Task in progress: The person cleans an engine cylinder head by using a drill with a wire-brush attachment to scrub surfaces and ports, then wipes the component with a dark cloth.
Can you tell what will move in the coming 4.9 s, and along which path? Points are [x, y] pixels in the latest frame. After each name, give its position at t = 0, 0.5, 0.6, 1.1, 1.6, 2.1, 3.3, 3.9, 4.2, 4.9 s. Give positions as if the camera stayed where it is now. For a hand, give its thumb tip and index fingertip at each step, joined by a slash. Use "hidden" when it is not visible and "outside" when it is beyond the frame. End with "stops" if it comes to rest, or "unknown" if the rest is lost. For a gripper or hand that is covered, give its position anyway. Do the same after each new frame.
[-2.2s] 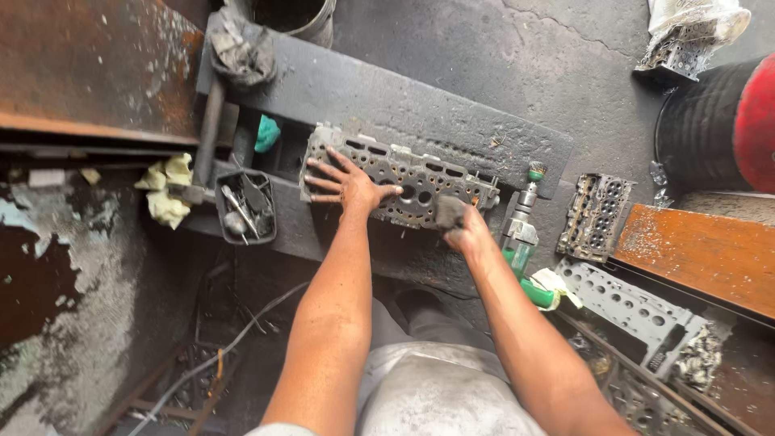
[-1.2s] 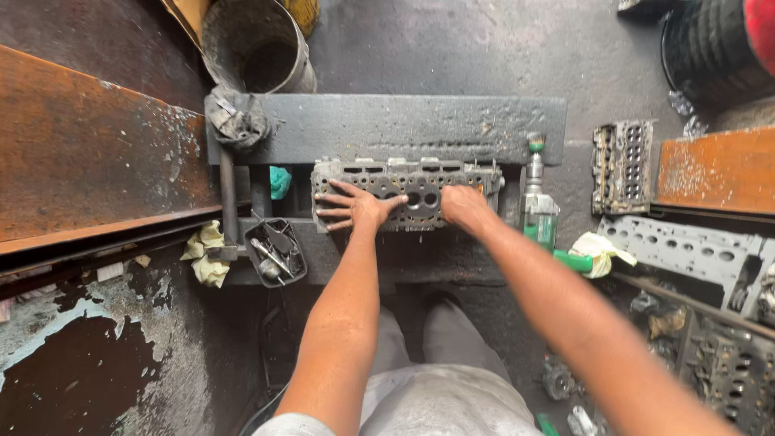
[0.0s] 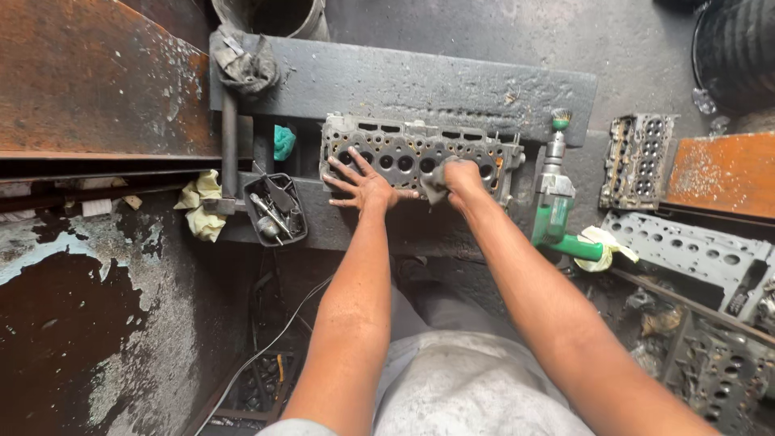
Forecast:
dark grey cloth: [437, 180] [426, 162] [454, 165] [445, 239] [417, 164] [426, 184] [447, 246] [443, 202] [442, 164] [440, 229]
left hand: [416, 194]/[344, 150] [414, 193]/[342, 149] [414, 192]/[341, 150] [415, 195]/[342, 154] [408, 193]/[337, 150] [407, 191]/[335, 147] [452, 241]/[444, 243] [404, 198]/[335, 174] [398, 196]/[332, 173] [398, 194]/[332, 169]
right hand: [436, 170]/[434, 170] [417, 181]/[421, 173] [419, 180]/[424, 172] [446, 225]/[436, 226] [411, 181]/[416, 180] [426, 174]/[422, 177] [459, 264]/[458, 223] [441, 179]/[434, 176] [419, 176]/[426, 179] [438, 229]/[429, 221]

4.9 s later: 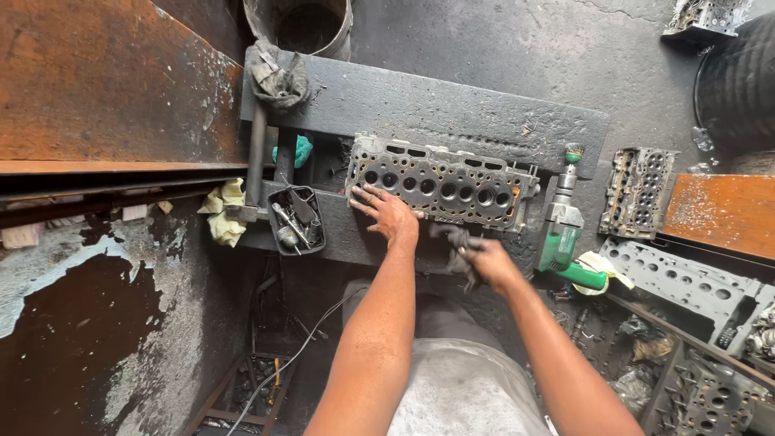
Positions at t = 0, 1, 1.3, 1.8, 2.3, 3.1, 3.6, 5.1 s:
dark grey cloth: [460, 252] [436, 205] [439, 172] [436, 193] [440, 216] [449, 267] [443, 253] [387, 273]
left hand: [422, 214]/[363, 184] [414, 209]/[362, 183] [418, 210]/[359, 181] [389, 196]/[363, 178] [397, 203]/[367, 185] [429, 243]/[437, 246] [404, 237]/[406, 233] [364, 189]/[365, 220]
right hand: [459, 252]/[450, 243] [442, 193]/[439, 195] [436, 196]/[443, 195] [422, 195]/[423, 198] [420, 189]/[425, 192] [492, 270]/[466, 262] [501, 259]/[500, 252] [385, 280]/[375, 263]

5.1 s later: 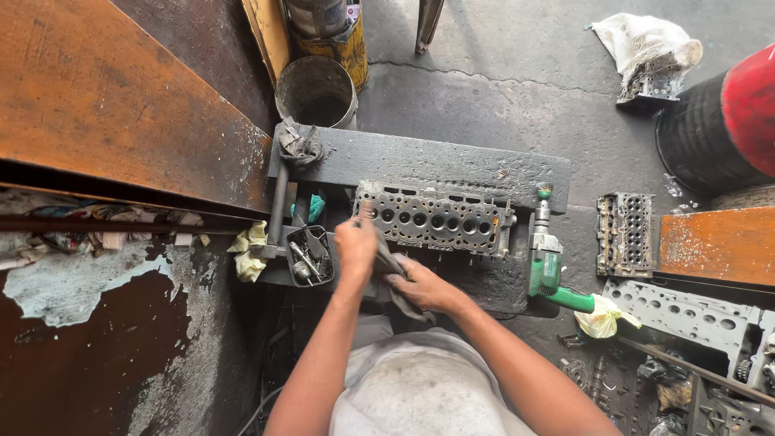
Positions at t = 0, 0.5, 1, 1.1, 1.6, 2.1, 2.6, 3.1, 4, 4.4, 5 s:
dark grey cloth: [394, 276] [432, 238] [453, 215] [447, 219] [416, 239] [418, 214] [416, 266] [457, 269] [411, 271] [445, 243] [447, 230]
left hand: [371, 204]/[373, 233] [406, 240]/[370, 214] [410, 234]/[369, 211] [410, 235]/[371, 212] [393, 236]/[361, 211] [397, 237]/[366, 205] [381, 236]/[361, 207] [424, 256]/[426, 257] [394, 227]/[389, 223] [380, 238]/[375, 239] [347, 255]/[346, 259]
right hand: [392, 283]/[383, 271] [446, 222]/[435, 225] [427, 226]/[430, 227] [425, 220]/[427, 222] [412, 224]/[416, 223] [414, 204]/[413, 207] [424, 249]/[413, 259] [487, 267]/[468, 255] [413, 274]/[411, 269] [449, 221]/[444, 232] [429, 220]/[434, 218]

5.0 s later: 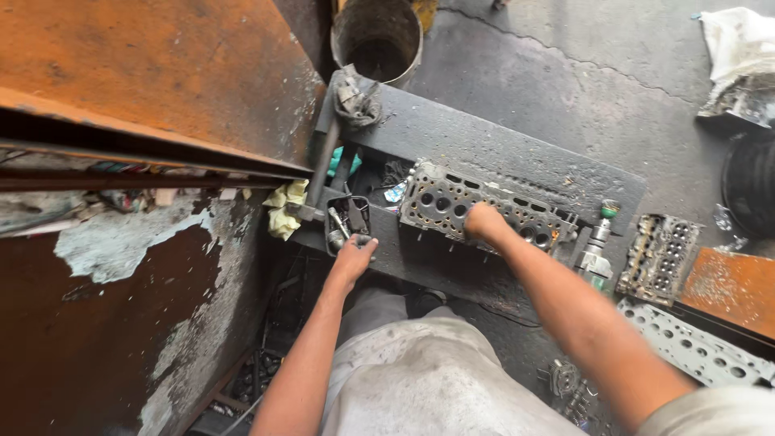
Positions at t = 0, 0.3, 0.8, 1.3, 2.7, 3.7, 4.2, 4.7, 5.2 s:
dark grey cloth: [484, 241] [485, 234] [442, 202] [441, 267] [406, 175] [423, 153] [530, 203] [550, 229] [455, 213]
left hand: [374, 242]/[372, 244] [369, 239]/[367, 243] [362, 251]/[359, 254] [360, 234]/[353, 234] [340, 248]/[336, 249] [328, 270]/[327, 273] [333, 266]/[332, 270] [343, 256]/[339, 260] [365, 261]/[359, 263]
right hand: [464, 221]/[469, 219] [469, 234]/[473, 231] [440, 214]/[442, 212] [444, 256]/[436, 256] [419, 174]/[406, 166] [422, 163]/[423, 168] [492, 197]/[494, 198] [532, 236]/[530, 238] [454, 236]/[456, 239]

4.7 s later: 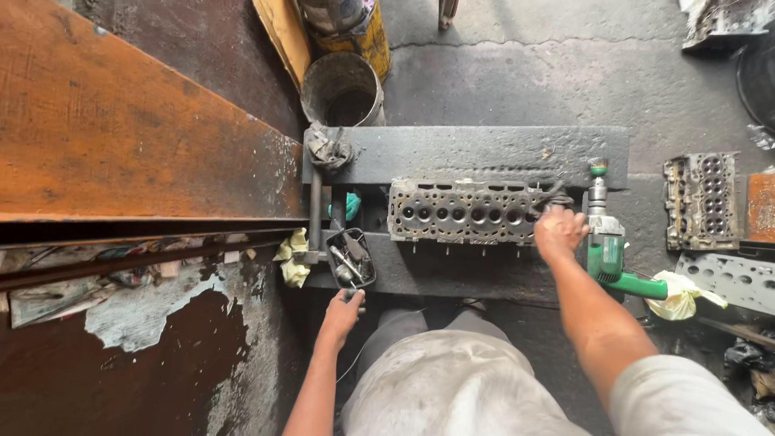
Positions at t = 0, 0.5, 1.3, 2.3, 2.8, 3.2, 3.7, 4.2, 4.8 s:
dark grey cloth: [549, 202] [453, 219] [485, 268] [452, 260] [456, 235] [470, 184] [481, 264] [489, 205] [466, 232]
left hand: [362, 294]/[361, 299] [384, 292]/[381, 296] [477, 262]/[474, 258] [403, 233]/[401, 232] [404, 270]/[390, 265] [364, 277]/[358, 281] [398, 258]/[391, 262] [390, 263]/[381, 266] [378, 263]/[377, 269]
right hand: [534, 215]/[534, 217] [460, 240]/[463, 243] [509, 282]/[510, 275] [481, 265]/[471, 267] [449, 213]/[445, 215] [446, 218]/[445, 219] [484, 247]/[475, 246] [447, 231]/[450, 228] [459, 233]/[459, 237]

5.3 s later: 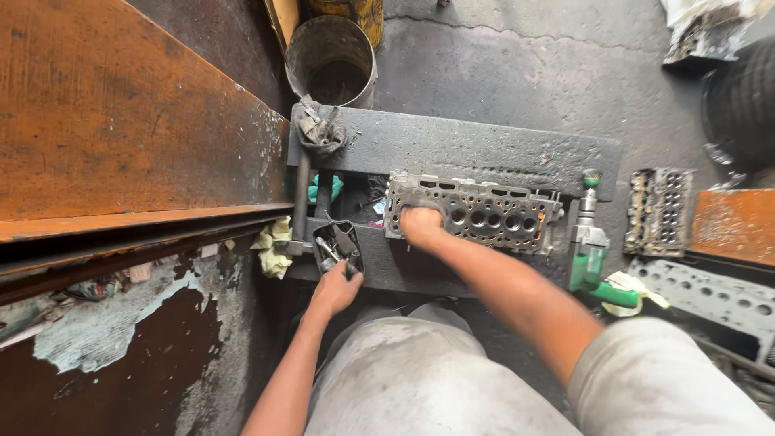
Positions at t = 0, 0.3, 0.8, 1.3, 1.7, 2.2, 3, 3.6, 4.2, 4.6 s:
dark grey cloth: [424, 206] [421, 256] [455, 286] [473, 318] [452, 284] [434, 209] [445, 239] [439, 224] [448, 290] [467, 314]
left hand: [359, 274]/[349, 273] [353, 281]/[350, 285] [449, 261]/[453, 277] [420, 262]/[409, 252] [399, 279]/[386, 275] [335, 288]/[330, 287] [361, 304]/[355, 300] [348, 312]/[345, 311] [441, 275]/[449, 281] [451, 274]/[456, 280]
right hand: [409, 223]/[411, 224] [436, 234]/[428, 237] [454, 312]/[457, 275] [511, 346]/[493, 338] [457, 264]/[452, 249] [401, 217]/[407, 222] [445, 218]/[439, 220] [449, 220]/[443, 215] [454, 322]/[457, 298] [503, 341]/[505, 328]

